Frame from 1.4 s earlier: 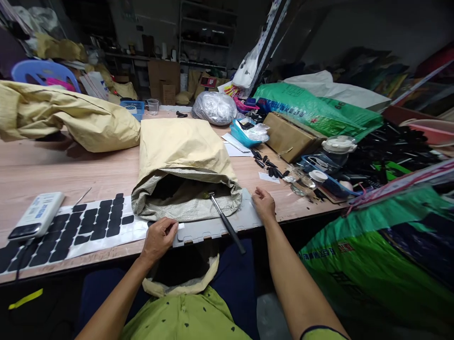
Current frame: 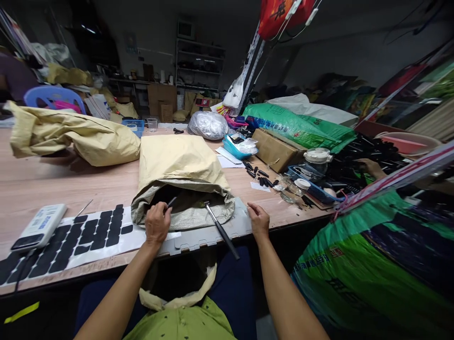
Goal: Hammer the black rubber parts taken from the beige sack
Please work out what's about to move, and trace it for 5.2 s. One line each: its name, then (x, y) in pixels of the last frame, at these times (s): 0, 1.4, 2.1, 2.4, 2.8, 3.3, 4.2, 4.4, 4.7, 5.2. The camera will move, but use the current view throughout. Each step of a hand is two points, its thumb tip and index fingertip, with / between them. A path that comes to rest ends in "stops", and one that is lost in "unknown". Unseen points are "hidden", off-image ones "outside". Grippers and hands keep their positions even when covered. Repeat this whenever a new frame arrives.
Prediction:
small hammer with black grip: (221, 230) (214, 236) (211, 234) (222, 220) (220, 220) (220, 219) (220, 220) (219, 220) (225, 224) (206, 233)
black rubber part: (170, 203) (190, 219) (190, 220) (191, 221) (190, 250) hidden hidden hidden hidden hidden
left hand: (169, 207)/(169, 208) (193, 221)/(193, 218) (191, 222)/(193, 217) (192, 224)/(193, 220) (191, 258)/(192, 250) (189, 269)/(189, 260) (182, 214)/(184, 206) (189, 219)/(191, 212) stops
right hand: (249, 207)/(246, 204) (217, 247)/(212, 229) (215, 243)/(210, 227) (225, 231)/(223, 218) (223, 232)/(222, 218) (223, 232)/(222, 218) (224, 232)/(222, 218) (224, 232)/(222, 218) (225, 232)/(222, 219) (211, 242)/(206, 228)

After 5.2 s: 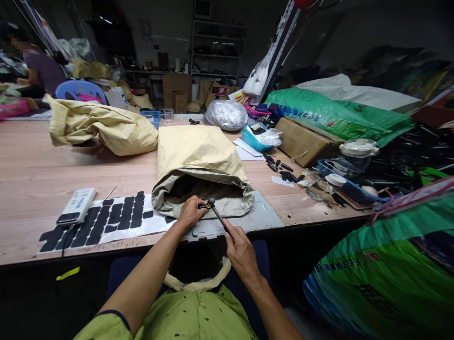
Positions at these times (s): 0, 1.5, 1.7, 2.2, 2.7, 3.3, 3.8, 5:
small hammer with black grip: (223, 224) (236, 213) (235, 212) (235, 212) (234, 211) (235, 219) (228, 223) (236, 210)
black rubber part: hidden hidden hidden hidden (192, 192) (211, 207) stops
left hand: (207, 210)/(208, 205) (206, 253)/(209, 247) (206, 262)/(207, 251) (192, 192)/(191, 192) (197, 194)/(193, 193) (211, 210)/(210, 207) stops
right hand: (229, 233)/(224, 219) (238, 223)/(237, 211) (237, 223)/(236, 211) (237, 223)/(237, 211) (238, 223)/(236, 211) (240, 228)/(235, 215) (234, 234)/(228, 219) (240, 218)/(237, 207)

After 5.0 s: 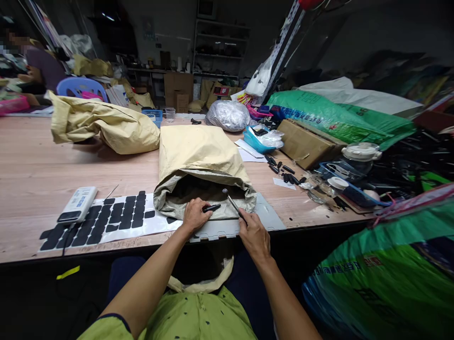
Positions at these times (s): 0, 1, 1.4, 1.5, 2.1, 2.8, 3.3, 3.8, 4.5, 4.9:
small hammer with black grip: (238, 211) (235, 211) (235, 209) (235, 209) (239, 215) (230, 225) (234, 218) (239, 210) (242, 220) (241, 218)
left hand: (210, 212)/(210, 207) (212, 223)/(213, 218) unknown
right hand: (242, 219)/(239, 208) (240, 218)/(236, 207) (240, 218)/(236, 206) (240, 218)/(236, 206) (242, 224)/(239, 212) (236, 235)/(230, 220) (239, 228)/(235, 215) (243, 216)/(242, 207) (231, 202)/(235, 203) (230, 198)/(232, 201)

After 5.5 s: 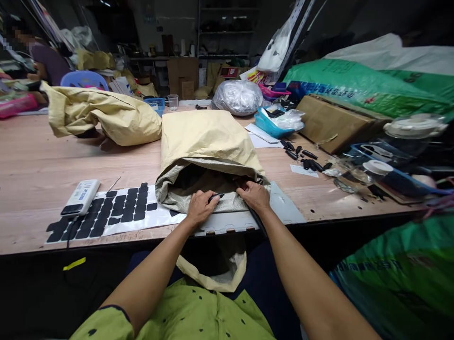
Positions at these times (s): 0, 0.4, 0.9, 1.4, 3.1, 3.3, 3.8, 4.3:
left hand: (217, 198)/(217, 198) (220, 200)/(220, 199) (216, 195)/(217, 201) (217, 199)/(215, 196) (206, 261)/(207, 250) (227, 260)/(228, 256) unknown

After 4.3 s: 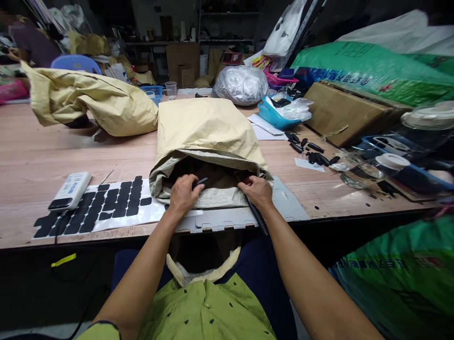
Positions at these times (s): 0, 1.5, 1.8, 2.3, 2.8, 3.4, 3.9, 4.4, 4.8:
small hammer with black grip: (253, 206) (226, 206) (236, 192) (258, 202) stops
black rubber part: (200, 182) (209, 197) (209, 198) (209, 200) (208, 217) (207, 248) hidden hidden hidden
left hand: (202, 185)/(198, 183) (210, 201)/(209, 196) (210, 201)/(209, 196) (211, 204)/(208, 199) (212, 222)/(207, 219) (208, 256)/(205, 247) (202, 199)/(200, 194) (190, 179)/(188, 177) (215, 198)/(213, 192)
right hand: (239, 183)/(243, 186) (221, 203)/(217, 192) (230, 191)/(227, 182) (236, 184)/(239, 188) (236, 184)/(240, 188) (236, 184)/(239, 188) (236, 184)/(239, 188) stops

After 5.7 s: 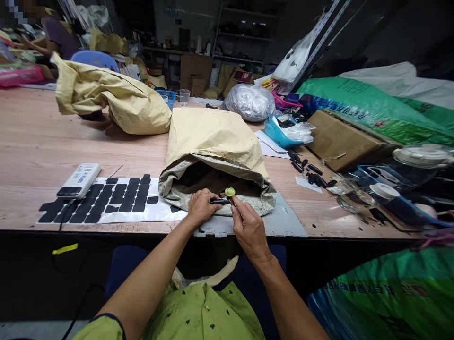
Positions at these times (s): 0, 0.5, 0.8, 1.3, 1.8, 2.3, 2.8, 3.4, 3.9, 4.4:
small hammer with black grip: (238, 212) (258, 209) (260, 214) (261, 214) (261, 214) (261, 213) (261, 213) (259, 213) (240, 214) (238, 217)
black rubber part: (219, 201) (219, 203) (218, 203) (217, 204) (214, 246) hidden hidden hidden hidden hidden
left hand: (221, 206)/(220, 200) (220, 207)/(218, 201) (215, 206)/(217, 201) (214, 206)/(217, 201) (216, 257)/(217, 246) (210, 202)/(209, 203) (198, 182)/(196, 183) (218, 206)/(217, 203) stops
right hand: (233, 208)/(229, 195) (243, 195)/(242, 189) (242, 197)/(242, 193) (242, 197)/(242, 195) (242, 196)/(242, 195) (242, 197)/(242, 196) (242, 196)/(242, 196) (242, 196)/(242, 195) (236, 207)/(237, 192) (234, 212)/(230, 200)

